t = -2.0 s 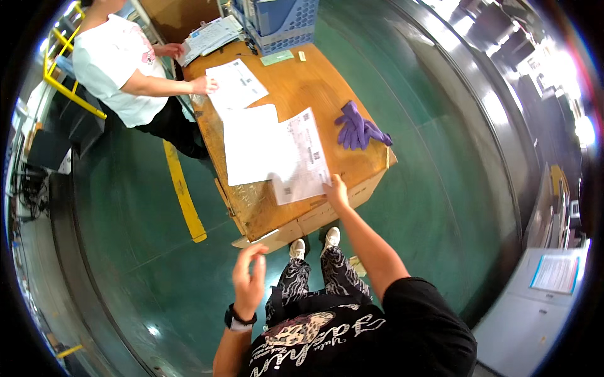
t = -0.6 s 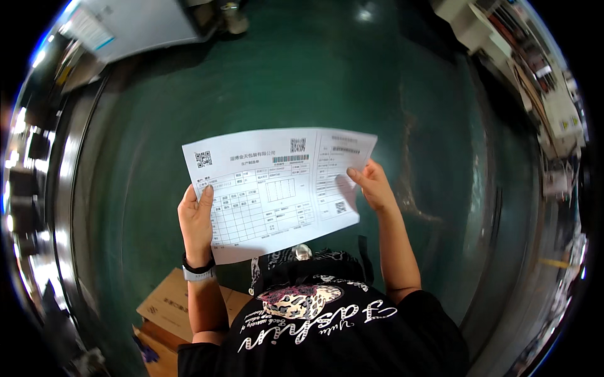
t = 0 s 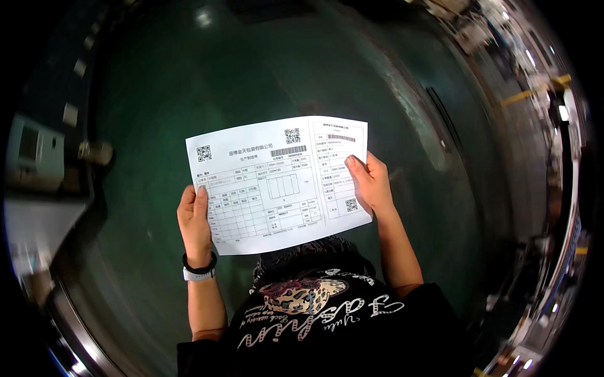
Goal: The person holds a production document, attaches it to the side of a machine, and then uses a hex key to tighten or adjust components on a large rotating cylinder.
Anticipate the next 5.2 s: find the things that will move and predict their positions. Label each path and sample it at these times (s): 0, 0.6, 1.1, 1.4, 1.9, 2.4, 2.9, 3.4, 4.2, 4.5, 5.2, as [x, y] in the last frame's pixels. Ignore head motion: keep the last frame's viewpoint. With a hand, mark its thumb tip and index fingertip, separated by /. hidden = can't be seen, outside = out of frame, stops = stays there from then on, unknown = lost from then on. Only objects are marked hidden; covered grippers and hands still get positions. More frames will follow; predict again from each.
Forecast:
white printed production document: [281, 185] [278, 172] [295, 161] [289, 175] [281, 180] [274, 171] [267, 166] [271, 166] [266, 168] [274, 171] [270, 163]
left hand: [201, 190]/[210, 189] [205, 195]/[210, 193] [226, 188]/[230, 181] [227, 199]/[230, 191] [222, 199]/[224, 189] [219, 193]/[223, 186] [214, 185]/[218, 178] [218, 186]/[222, 181] [214, 186]/[218, 179] [220, 188]/[222, 182] [209, 180]/[217, 177]
right hand: [350, 159]/[343, 153] [346, 150]/[341, 145] [361, 139]/[353, 135] [359, 150]/[351, 145] [350, 156]/[343, 150] [340, 148]/[336, 147] [336, 143]/[336, 146] [348, 144]/[345, 150] [344, 165]/[350, 176] [346, 169]/[350, 179] [344, 161]/[346, 168]

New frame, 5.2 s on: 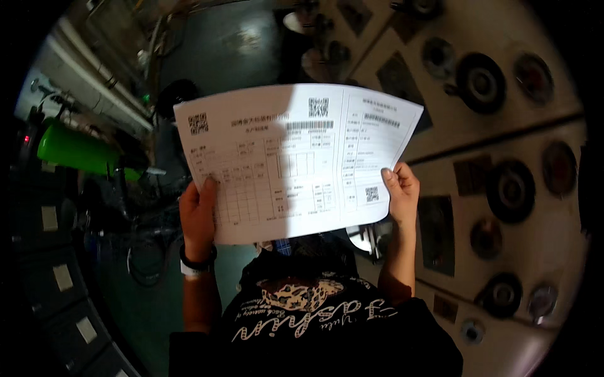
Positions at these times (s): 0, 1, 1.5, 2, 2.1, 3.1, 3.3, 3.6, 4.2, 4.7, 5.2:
white printed production document: [294, 163] [291, 168] [294, 161] [256, 67] [256, 69] [259, 1] [263, 2] [269, 1] [280, 12] stops
left hand: [211, 186]/[220, 176] [216, 197]/[221, 184] [204, 183]/[214, 172] [196, 53]/[200, 53] [201, 46]/[204, 47] outside outside outside outside outside outside
right hand: [386, 169]/[385, 177] [408, 179]/[399, 185] [382, 148]/[371, 141] [319, 21]/[318, 27] [320, 16]/[320, 22] outside outside outside outside stops

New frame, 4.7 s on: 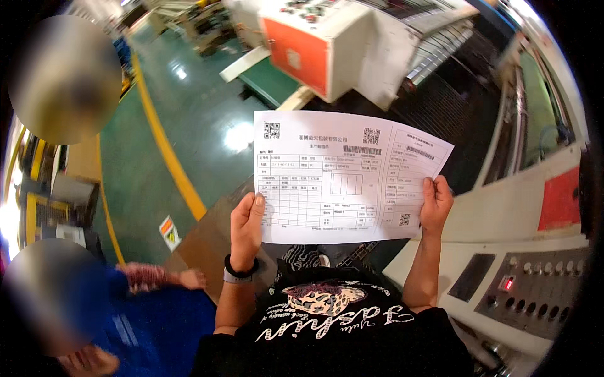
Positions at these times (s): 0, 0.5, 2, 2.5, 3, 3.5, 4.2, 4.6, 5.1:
white printed production document: [345, 179] [349, 177] [386, 104] [420, 91] [427, 74] [420, 68] [401, 59] [401, 59] hidden
small black magnet: [576, 193] [576, 193] [448, 42] [445, 47] [442, 52] [446, 57] [492, 91] hidden hidden
left hand: [260, 200]/[271, 203] [262, 194]/[263, 205] [317, 84]/[320, 82] [350, 68]/[356, 66] [364, 55]/[367, 54] [366, 54]/[366, 55] [238, 168]/[239, 170] [229, 150]/[230, 150] [190, 151]/[190, 153]
right hand: [426, 181]/[424, 183] [425, 178]/[424, 185] [452, 61]/[460, 39] [455, 53]/[454, 38] [449, 55]/[454, 36] [448, 53]/[458, 40] [303, 182]/[305, 185] [271, 154]/[276, 155] [201, 115]/[205, 118]

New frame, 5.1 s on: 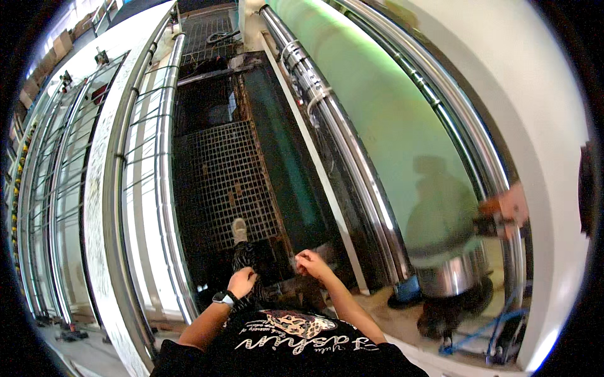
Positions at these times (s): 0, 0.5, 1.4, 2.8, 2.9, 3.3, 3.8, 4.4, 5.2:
left hand: [255, 277]/[252, 276] [218, 238]/[212, 243] [196, 116]/[190, 123] [281, 71]/[283, 67] stops
right hand: [296, 258]/[296, 261] [269, 213]/[275, 213] [256, 115]/[260, 119] [294, 66]/[296, 66] [293, 62]/[295, 63] [288, 67]/[290, 67] [292, 68]/[294, 64] [290, 66]/[292, 66] [289, 70]/[290, 69]

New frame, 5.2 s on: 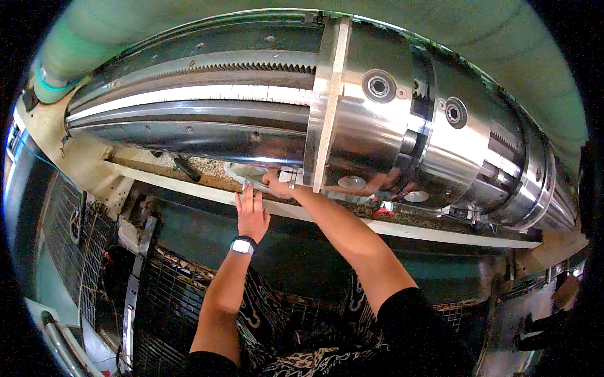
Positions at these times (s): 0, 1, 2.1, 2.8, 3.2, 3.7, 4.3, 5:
metal hex key: [259, 186] [308, 235] [312, 222] [326, 215] [328, 211] [347, 239] [326, 223] [319, 223]
left hand: [264, 210]/[259, 192] [262, 224]/[257, 210] [263, 219]/[260, 205] [273, 213]/[264, 202] [275, 208]/[263, 200] [275, 212]/[263, 203] [273, 218]/[257, 208] [272, 216]/[258, 207]
right hand: [263, 177]/[260, 174] [306, 234]/[303, 233] [310, 219]/[306, 219] [333, 207]/[321, 228] [333, 201]/[325, 227] [349, 249]/[353, 254] [317, 226]/[314, 229] [313, 220]/[306, 226]

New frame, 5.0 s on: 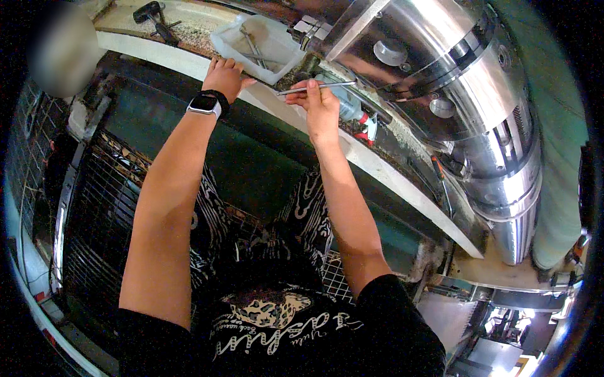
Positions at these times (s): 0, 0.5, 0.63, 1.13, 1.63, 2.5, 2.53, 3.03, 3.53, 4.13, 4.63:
metal hex key: [318, 88] [319, 84] [320, 87] [323, 95] [326, 100] [342, 94] [342, 92] [337, 86] hidden hidden hidden
left hand: [252, 79]/[239, 66] [252, 78]/[239, 66] [252, 78]/[240, 66] [251, 80]/[238, 67] [249, 80]/[237, 67] [254, 73]/[242, 60] [254, 72]/[242, 58] [245, 68]/[235, 55] [349, 99]/[337, 90] [359, 88]/[342, 92] [362, 92]/[346, 93]
right hand: [312, 80]/[299, 87] [314, 77]/[299, 83] [314, 79]/[298, 85] [317, 89]/[303, 96] [321, 96]/[308, 105] [355, 85]/[331, 110] [355, 84]/[331, 109] [352, 76]/[326, 103] [336, 92]/[314, 100] [315, 110]/[313, 100] [320, 112]/[317, 106]

